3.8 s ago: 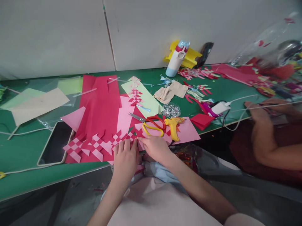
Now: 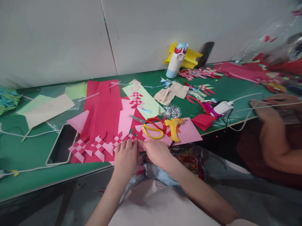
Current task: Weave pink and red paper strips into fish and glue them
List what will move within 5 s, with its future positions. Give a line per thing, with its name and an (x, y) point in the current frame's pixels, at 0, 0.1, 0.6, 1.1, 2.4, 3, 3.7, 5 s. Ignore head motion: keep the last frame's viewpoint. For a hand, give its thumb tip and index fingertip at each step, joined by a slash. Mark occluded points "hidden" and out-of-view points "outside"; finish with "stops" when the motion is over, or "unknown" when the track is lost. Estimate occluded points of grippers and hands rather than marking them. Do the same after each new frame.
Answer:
left hand: (135, 149)/(136, 140) (135, 149)/(136, 140) (135, 148)/(136, 140) (135, 148)/(136, 140) (136, 148)/(138, 141) (135, 147)/(136, 142) (135, 149)/(135, 144) (72, 157)/(79, 143)
right hand: (147, 145)/(139, 140) (147, 145)/(139, 140) (146, 145)/(139, 140) (147, 146)/(139, 140) (147, 144)/(140, 139) (147, 145)/(141, 139) (144, 144)/(138, 141) (135, 156)/(134, 144)

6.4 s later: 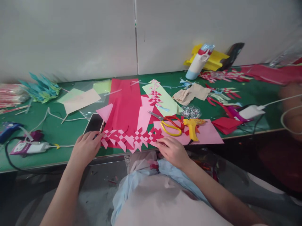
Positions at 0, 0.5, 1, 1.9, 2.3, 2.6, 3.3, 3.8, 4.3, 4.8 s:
pink and red woven paper fish with an eye: (151, 136) (151, 136) (151, 136) (151, 130) (149, 132) (148, 131) (150, 137) (152, 156) (147, 156) (135, 152)
left hand: (100, 140)/(104, 134) (100, 141)/(104, 135) (98, 142)/(103, 134) (143, 134)/(143, 128) (150, 136)/(148, 136) (149, 134)/(147, 134) (152, 141)/(149, 142) (156, 159)/(153, 160) (150, 160)/(146, 162) (135, 156)/(133, 159)
right hand: (160, 146)/(154, 144) (160, 146)/(155, 145) (162, 148)/(155, 146) (162, 125)/(161, 127) (163, 124)/(160, 131) (157, 140)/(155, 133) (157, 146)/(157, 141) (159, 159)/(163, 161) (155, 159)/(155, 160) (155, 154)/(157, 155)

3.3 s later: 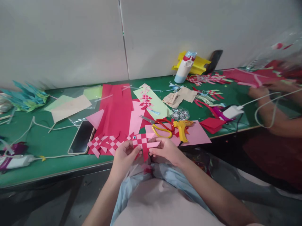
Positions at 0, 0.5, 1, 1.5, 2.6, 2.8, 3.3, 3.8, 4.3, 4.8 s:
pink and red woven paper fish with an eye: (142, 142) (145, 160) (140, 161) (126, 158) (132, 156) (130, 156) (133, 159) (136, 158) stops
left hand: (142, 146)/(140, 147) (146, 164)/(144, 165) (140, 166)/(137, 168) (126, 163)/(124, 166) (132, 163)/(128, 164) (129, 162)/(127, 164) (131, 163)/(129, 165) (136, 165)/(135, 167) stops
right hand: (147, 151)/(147, 145) (150, 163)/(155, 165) (146, 164)/(147, 164) (146, 158)/(148, 160) (140, 158)/(141, 160) (145, 157)/(148, 159) (144, 168)/(146, 162) (141, 164)/(144, 165) (143, 164)/(144, 163) (145, 162)/(147, 163)

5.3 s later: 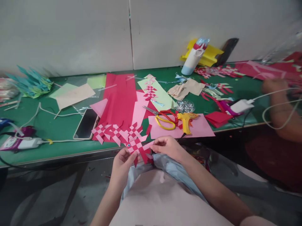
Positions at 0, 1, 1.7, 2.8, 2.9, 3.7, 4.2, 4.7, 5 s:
pink and red woven paper fish with an eye: (137, 146) (119, 161) (117, 157) (124, 149) (124, 149) (115, 140) (113, 139) (112, 137) (113, 136)
pink and red woven paper fish: (100, 132) (100, 132) (100, 132) (127, 130) (126, 131) (124, 132) (127, 132) stops
pink and red woven paper fish: (116, 132) (116, 132) (116, 132) (138, 125) (137, 125) hidden hidden hidden hidden
pink and red woven paper fish: (134, 131) (134, 131) (135, 132) (155, 122) stops
left hand: (137, 151)/(135, 153) (115, 165)/(114, 165) (113, 161)/(114, 158) (114, 146)/(119, 144) (114, 147)/(119, 144) (107, 143)/(109, 135) (110, 139)/(110, 138) (108, 137)/(110, 135) (109, 136)/(111, 133)
right hand: (150, 147)/(152, 150) (140, 144)/(141, 136) (146, 138)/(145, 140) (139, 141)/(134, 130) (134, 141)/(129, 131) (128, 134)/(125, 136) (130, 134)/(124, 134) (130, 136)/(127, 136) (131, 136)/(128, 136)

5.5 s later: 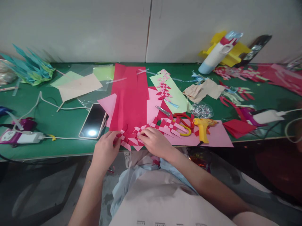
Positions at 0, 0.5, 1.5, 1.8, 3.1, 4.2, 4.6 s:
yellow hot glue gun: (203, 126) (203, 126) (203, 126) (207, 122) (204, 127) (163, 132) (162, 132)
left hand: (120, 138)/(121, 133) (127, 147)/(129, 140) (133, 143)/(131, 137) (159, 139)/(162, 134) (158, 149)/(160, 147) (129, 137)/(128, 137) (131, 137)/(130, 136)
right hand: (143, 139)/(138, 138) (142, 141)/(138, 139) (168, 133)/(164, 134) (206, 128)/(205, 130) (214, 136)/(208, 136) (165, 134)/(161, 141) (164, 133)/(161, 140)

